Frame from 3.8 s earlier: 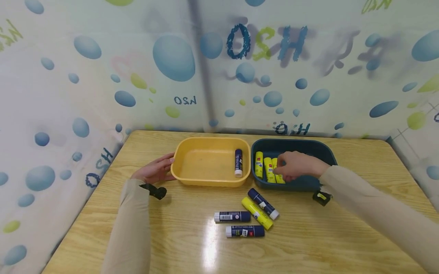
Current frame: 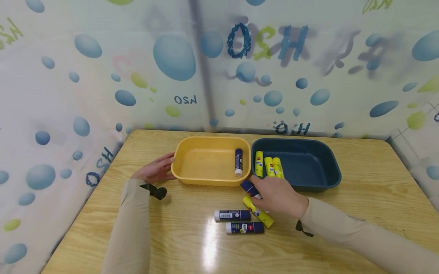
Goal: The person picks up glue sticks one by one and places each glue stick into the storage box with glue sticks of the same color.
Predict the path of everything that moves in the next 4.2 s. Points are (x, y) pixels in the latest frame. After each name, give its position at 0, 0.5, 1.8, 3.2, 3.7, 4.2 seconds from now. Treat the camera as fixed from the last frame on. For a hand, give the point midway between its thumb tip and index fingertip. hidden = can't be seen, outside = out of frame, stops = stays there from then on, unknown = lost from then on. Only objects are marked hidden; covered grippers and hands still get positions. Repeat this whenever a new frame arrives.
navy glue stick with white end: (252, 191) (247, 186) (235, 163) (229, 165) (224, 164) (225, 164)
right hand: (249, 195) (243, 190) (229, 161) (224, 162) stops

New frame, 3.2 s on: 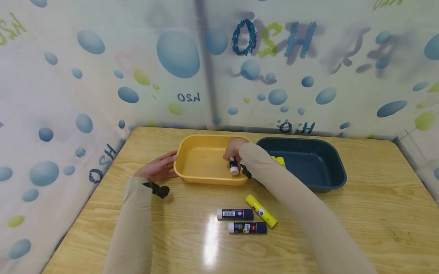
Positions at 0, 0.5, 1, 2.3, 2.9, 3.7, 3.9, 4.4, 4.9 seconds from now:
yellow glue stick: (261, 211) (261, 211) (261, 211) (261, 211) (261, 211) (257, 208) (252, 205) (254, 201) (258, 198)
right hand: (227, 160) (226, 158) (225, 158) (236, 191) (246, 209) (249, 208) (250, 206) (255, 203) (259, 200)

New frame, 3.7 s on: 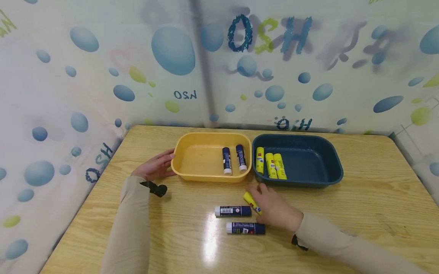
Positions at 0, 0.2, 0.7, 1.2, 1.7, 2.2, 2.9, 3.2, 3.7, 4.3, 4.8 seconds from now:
yellow glue stick: (254, 205) (250, 201) (252, 198) (255, 194) (262, 183) (271, 167) (290, 155) (294, 155) (294, 163) (287, 167) (287, 167)
right hand: (247, 205) (248, 203) (252, 200) (257, 197) (262, 187) (268, 169) (281, 151) (286, 151) (287, 160) (281, 166) (280, 158)

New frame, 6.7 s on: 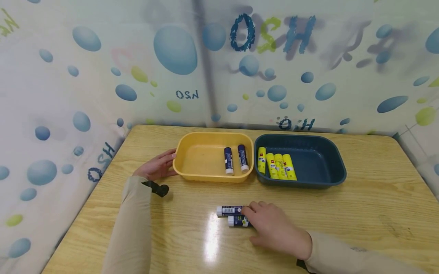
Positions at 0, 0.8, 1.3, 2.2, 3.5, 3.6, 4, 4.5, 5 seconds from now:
navy glue stick with white end: (240, 221) (236, 220) (237, 219) (242, 193) (240, 173) (238, 171) (233, 165) (225, 161) (220, 165)
right hand: (242, 228) (239, 219) (240, 216) (242, 194) (238, 174) (236, 173) (232, 168) (221, 157) (214, 162)

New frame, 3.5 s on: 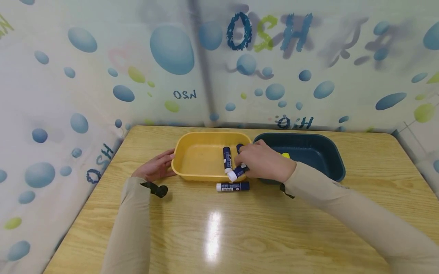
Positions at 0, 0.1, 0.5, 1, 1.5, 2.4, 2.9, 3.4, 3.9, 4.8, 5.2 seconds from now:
navy glue stick with white end: (238, 173) (236, 171) (231, 164) (223, 161) (218, 164) (221, 172) (222, 170) (223, 167) (224, 162) stops
navy glue stick with white end: (233, 186) (233, 186) (233, 186) (233, 186) (233, 186) (233, 186) (233, 186) (233, 186) (233, 186) (224, 187) (220, 187)
right hand: (237, 173) (234, 172) (231, 168) (220, 157) (212, 162) (214, 168) (208, 168) (203, 173) (218, 173) (228, 195) (223, 193)

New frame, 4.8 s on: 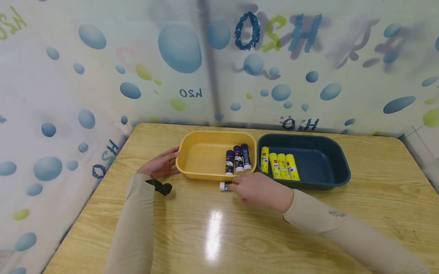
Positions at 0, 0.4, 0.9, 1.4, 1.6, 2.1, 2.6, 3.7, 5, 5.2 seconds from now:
navy glue stick with white end: (227, 186) (224, 186) (224, 190) (237, 195) (230, 200) (231, 199) (231, 203) (239, 196) (236, 165) (234, 163)
right hand: (232, 194) (227, 192) (226, 190) (228, 198) (228, 195) (230, 196) (232, 200) (241, 194) (236, 164) (234, 164)

